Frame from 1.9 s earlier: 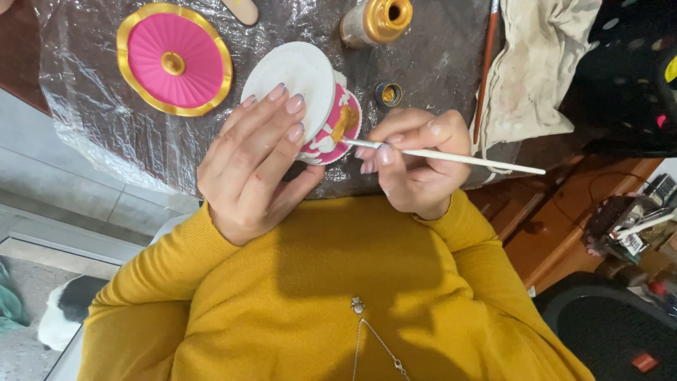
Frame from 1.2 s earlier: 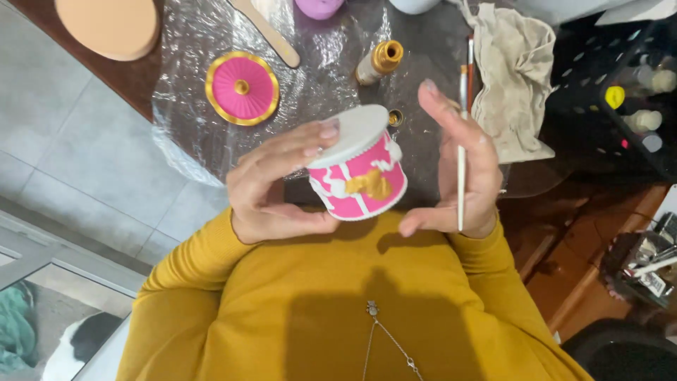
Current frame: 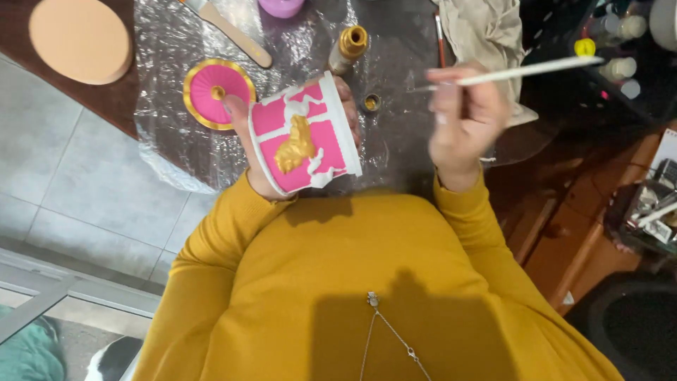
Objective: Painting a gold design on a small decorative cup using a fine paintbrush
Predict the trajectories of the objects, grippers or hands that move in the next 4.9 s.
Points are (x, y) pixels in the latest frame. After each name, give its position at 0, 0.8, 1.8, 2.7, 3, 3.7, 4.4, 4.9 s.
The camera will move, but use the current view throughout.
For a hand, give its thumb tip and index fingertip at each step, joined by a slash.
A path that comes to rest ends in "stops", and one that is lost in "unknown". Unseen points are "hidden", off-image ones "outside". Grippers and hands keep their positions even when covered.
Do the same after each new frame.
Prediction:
pink and white decorative carousel cup: (304, 138) (318, 149) (337, 153) stops
white-handled fine paintbrush: (506, 74) (416, 88) (484, 156) (473, 160) (472, 159) (472, 155) (480, 158) (478, 145)
left hand: (222, 101)/(335, 81) (249, 117)/(336, 96) (315, 152)/(343, 108) (322, 139)/(338, 111) (321, 139)/(339, 111) (319, 138)/(338, 111) (319, 139)/(339, 111) (317, 146)/(340, 112)
right hand: (446, 79)/(433, 77) (386, 89)/(385, 100) (394, 164)/(392, 165) (382, 159)/(377, 161) (383, 158)/(379, 157) (382, 155)/(379, 159) (386, 155)/(381, 158) (387, 151)/(383, 150)

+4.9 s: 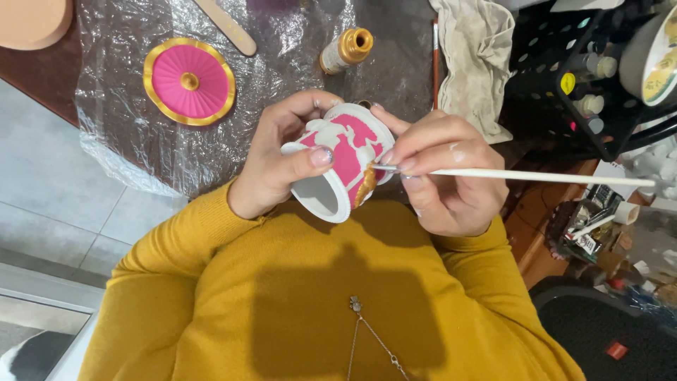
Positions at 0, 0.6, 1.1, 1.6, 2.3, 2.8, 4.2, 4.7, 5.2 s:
pink and white decorative carousel cup: (341, 161) (343, 164) (342, 157) (342, 155) (341, 155) (342, 155) (330, 140) (327, 133) (327, 134)
white-handled fine paintbrush: (512, 175) (512, 175) (522, 193) (508, 193) (503, 194) (505, 192) (566, 145) (419, 108) (414, 106)
left hand: (329, 157)/(346, 118) (332, 165)/(346, 118) (343, 168)/(336, 107) (347, 172)/(333, 107) (347, 171)/(332, 106) (348, 172)/(333, 106) (305, 147)/(316, 92) (303, 142)/(300, 90) (302, 142)/(301, 91)
right hand: (415, 172)/(404, 168) (416, 167)/(407, 164) (421, 180)/(415, 175) (411, 178)/(404, 176) (406, 176)/(401, 174) (406, 173)/(399, 174) (521, 132)/(526, 131) (384, 103)/(385, 114) (377, 103)/(379, 112)

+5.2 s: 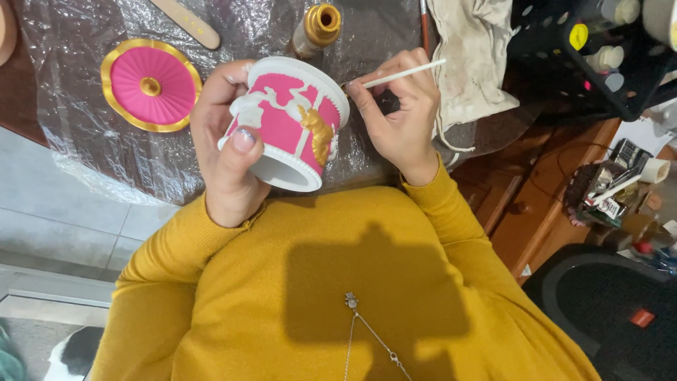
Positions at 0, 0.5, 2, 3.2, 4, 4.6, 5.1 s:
pink and white decorative carousel cup: (287, 123) (310, 158) (304, 151) (304, 152) (306, 154) (295, 162) (294, 166)
white-handled fine paintbrush: (395, 76) (538, 116) (485, 169) (497, 167) (500, 158) (511, 216) (472, 199)
left hand: (252, 137)/(256, 74) (302, 188)/(299, 102) (309, 160)/(293, 96) (301, 159)/(295, 98) (302, 163)/(298, 103) (306, 220)/(257, 103) (301, 226)/(254, 108)
right hand: (351, 77)/(356, 87) (449, 153)/(452, 139) (363, 170)/(348, 163) (371, 168)/(362, 161) (370, 153)/(367, 149) (408, 194)/(426, 192) (381, 197)/(385, 192)

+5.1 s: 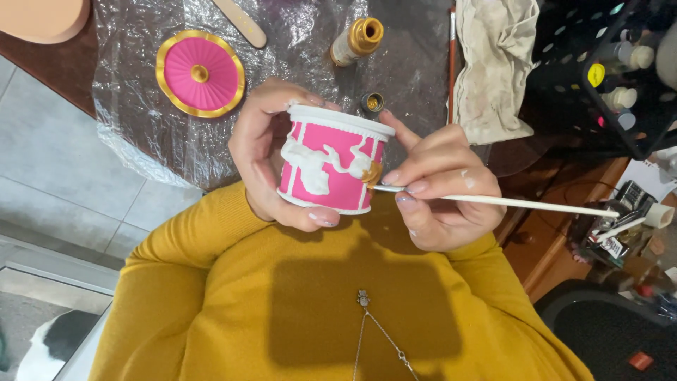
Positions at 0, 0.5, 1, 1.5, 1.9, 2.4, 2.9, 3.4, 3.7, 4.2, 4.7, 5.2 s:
pink and white decorative carousel cup: (333, 160) (334, 161) (333, 162) (334, 162) (334, 164) (316, 136) (321, 136) (323, 149) (325, 161) stops
white-handled fine paintbrush: (493, 200) (491, 203) (488, 206) (489, 202) (487, 205) (456, 107) (426, 104) (523, 205) (484, 228) (471, 219) stops
left hand: (333, 215)/(305, 106) (336, 218)/(308, 109) (336, 221)/(306, 107) (338, 219)/(307, 108) (337, 222)/(309, 110) (294, 172)/(275, 89) (298, 174)/(284, 92) (302, 195)/(292, 99) (316, 212)/(302, 106) stops
right hand: (410, 193)/(415, 189) (407, 193)/(413, 190) (406, 197)/(409, 196) (407, 192)/(411, 191) (404, 197)/(409, 196) (404, 97)/(407, 108) (383, 97)/(388, 104) (459, 190)/(463, 188) (412, 216)/(425, 212) (401, 209)/(412, 200) stops

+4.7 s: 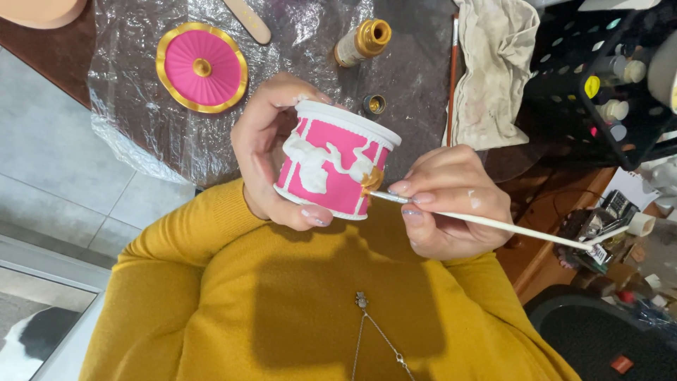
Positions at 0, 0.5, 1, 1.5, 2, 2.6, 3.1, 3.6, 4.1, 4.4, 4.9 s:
white-handled fine paintbrush: (478, 220) (476, 218) (477, 222) (477, 229) (475, 228) (474, 234) (473, 233) (489, 224) (479, 171) (473, 173) (474, 169)
left hand: (326, 209)/(318, 106) (326, 212)/(316, 105) (326, 213)/(315, 102) (329, 212)/(319, 106) (326, 212)/(315, 102) (327, 215)/(319, 104) (327, 213)/(316, 104) (321, 205)/(320, 109) (314, 192)/(328, 100) stops
right hand: (410, 206)/(420, 197) (408, 207)/(419, 198) (410, 210)/(419, 202) (405, 218)/(415, 212) (403, 220)/(414, 214) (404, 225)/(412, 220) (400, 225)/(409, 219) (428, 221)/(436, 213) (423, 188)/(410, 184) (414, 187)/(402, 184) (411, 183)/(405, 174)

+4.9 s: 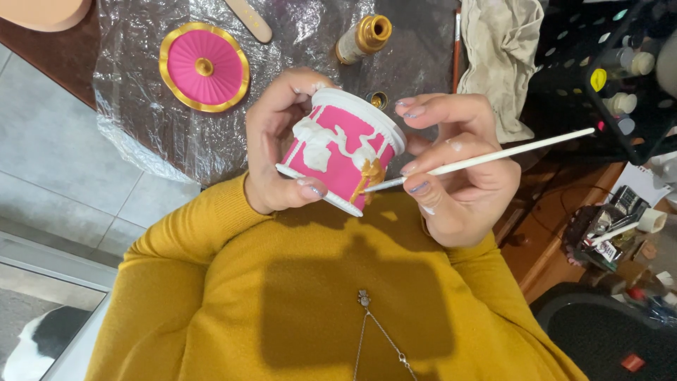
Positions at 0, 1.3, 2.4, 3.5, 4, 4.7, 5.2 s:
pink and white decorative carousel cup: (341, 151) (340, 152) (366, 210) (363, 217) stops
white-handled fine paintbrush: (476, 161) (484, 172) (567, 133) (517, 133) (515, 131) stops
left hand: (316, 186)/(330, 98) (314, 186)/(330, 96) (368, 135)/(373, 186) (373, 144)/(365, 180) (371, 143)/(380, 176) (371, 143)/(381, 176) (370, 142)/(389, 178)
right hand: (412, 176)/(407, 168) (415, 176)/(411, 170) (521, 160)/(489, 147) (445, 164)/(425, 171) (439, 163)/(422, 169) (437, 164)/(418, 169) (434, 160)/(416, 166)

